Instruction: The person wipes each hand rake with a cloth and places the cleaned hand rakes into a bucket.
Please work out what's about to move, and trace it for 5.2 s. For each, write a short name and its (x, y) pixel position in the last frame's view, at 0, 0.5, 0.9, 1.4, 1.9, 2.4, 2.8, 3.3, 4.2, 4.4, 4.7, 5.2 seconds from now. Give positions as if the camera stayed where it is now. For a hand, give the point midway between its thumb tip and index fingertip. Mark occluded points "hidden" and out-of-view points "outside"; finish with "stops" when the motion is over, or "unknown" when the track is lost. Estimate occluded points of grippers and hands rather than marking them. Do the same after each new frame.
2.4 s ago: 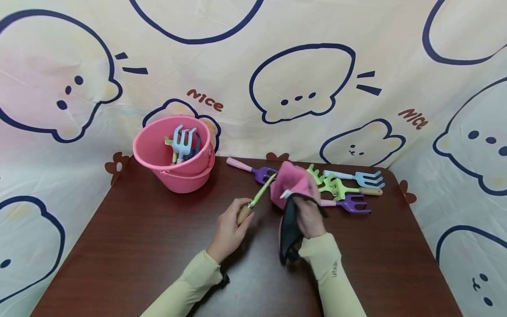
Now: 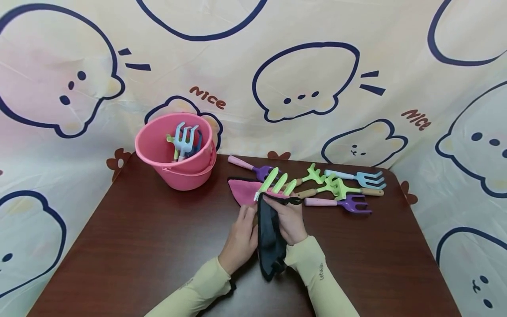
green hand fork with wooden handle: (265, 191) (252, 186) (260, 194) (250, 202) (248, 201) (246, 200) (191, 163) (151, 156) hidden hidden hidden hidden
pink and dark grey cloth: (268, 217) (274, 219) (269, 221) (267, 229) (262, 232) (259, 231) (258, 232) (259, 229) (283, 208) (305, 197) (282, 217) (277, 218)
left hand: (257, 215) (247, 202) (258, 213) (243, 201) (236, 197) (232, 195) (171, 168) (134, 161) (161, 162) (193, 171) (238, 177) (241, 168)
right hand: (262, 189) (270, 187) (259, 195) (253, 198) (247, 201) (252, 207) (247, 208) (250, 203) (288, 179) (308, 175) (269, 191) (258, 203)

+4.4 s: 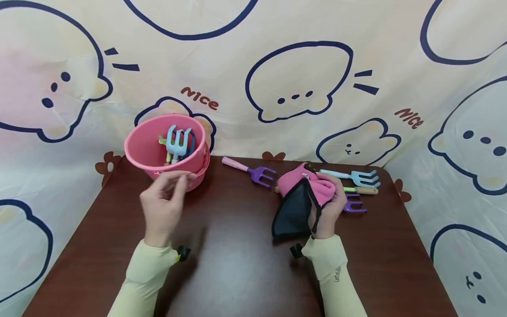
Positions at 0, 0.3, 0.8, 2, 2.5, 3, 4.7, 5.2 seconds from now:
pink and dark grey cloth: (301, 199) (278, 219) (273, 220) (274, 214) (277, 220) (278, 220) (281, 211) (267, 219)
purple hand rake with pink handle: (250, 170) (250, 170) (250, 170) (251, 178) (265, 190) (266, 190) (255, 188) (264, 191)
left hand: (186, 175) (232, 180) (235, 169) (243, 192) (254, 204) (253, 205) (247, 204) (254, 212)
right hand: (304, 176) (265, 193) (253, 206) (269, 187) (270, 189) (273, 189) (271, 184) (266, 185)

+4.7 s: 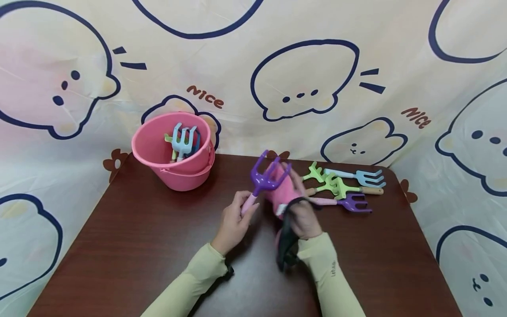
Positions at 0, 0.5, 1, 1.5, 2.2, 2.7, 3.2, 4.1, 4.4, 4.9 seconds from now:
pink and dark grey cloth: (285, 210) (271, 217) (275, 210) (284, 213) (287, 212) (295, 203) (287, 209) (271, 221) (273, 221) (279, 217)
purple hand rake with pink handle: (260, 186) (268, 189) (271, 193) (274, 197) (275, 199) (267, 193) (262, 186) stops
left hand: (251, 202) (258, 210) (260, 214) (263, 216) (262, 215) (255, 208) (253, 204) (245, 202) stops
right hand: (275, 182) (271, 183) (281, 177) (294, 172) (304, 173) (316, 171) unknown

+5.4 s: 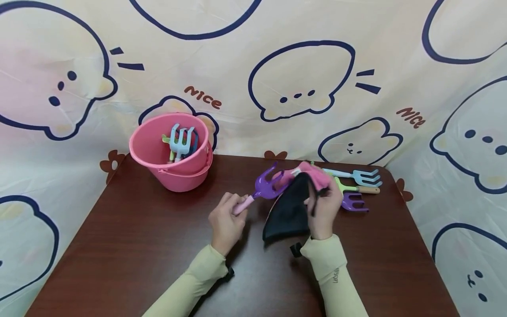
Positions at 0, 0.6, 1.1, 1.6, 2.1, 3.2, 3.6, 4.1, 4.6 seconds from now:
pink and dark grey cloth: (293, 201) (274, 210) (272, 201) (269, 200) (270, 201) (299, 188) (263, 196) (271, 208) (254, 224)
purple hand rake with pink handle: (260, 191) (259, 188) (256, 188) (258, 178) (257, 183) (254, 183) (264, 191) (266, 193) (251, 200)
left hand: (244, 201) (250, 200) (244, 201) (245, 205) (243, 205) (249, 201) (258, 212) (249, 203) (237, 193)
right hand: (303, 171) (280, 174) (271, 183) (255, 193) (259, 195) (307, 177) (269, 188) (263, 193) (248, 204)

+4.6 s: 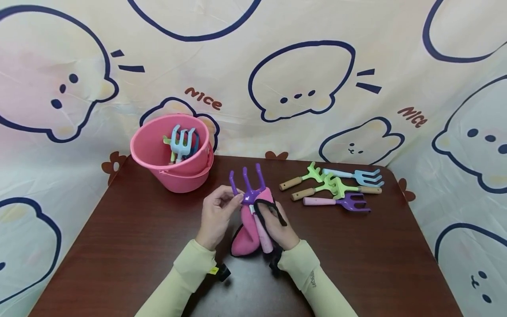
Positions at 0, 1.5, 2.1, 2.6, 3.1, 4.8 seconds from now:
pink and dark grey cloth: (254, 225) (273, 220) (274, 221) (272, 220) (261, 214) (234, 207)
purple hand rake with pink handle: (252, 201) (152, 155) (169, 159) stops
purple hand rake with pink handle: (339, 202) (339, 202) (339, 202) (339, 202) (339, 202) (353, 159)
left hand: (238, 194) (129, 166) (134, 161) (138, 163) (243, 199) (264, 154)
right hand: (249, 205) (265, 195) (264, 195) (265, 194) (250, 203) (338, 172)

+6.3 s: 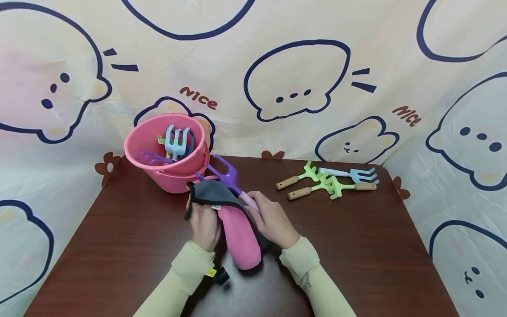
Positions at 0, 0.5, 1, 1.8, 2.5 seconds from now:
pink and dark grey cloth: (230, 214) (221, 208) (220, 196) (232, 214) (225, 208)
purple hand rake with pink handle: (235, 188) (237, 189) (248, 183) (227, 186) (220, 181)
left hand: (206, 182) (197, 180) (195, 175) (221, 189) (203, 181)
right hand: (240, 203) (245, 204) (252, 197) (235, 206) (243, 210)

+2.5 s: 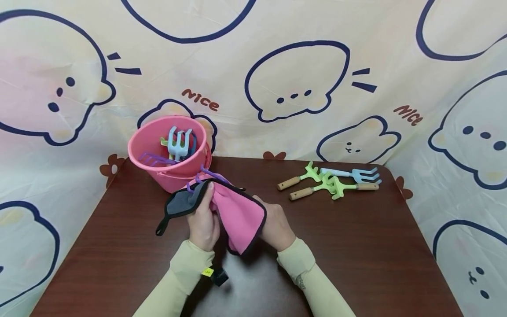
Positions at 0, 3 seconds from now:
left hand: (205, 181) (218, 186)

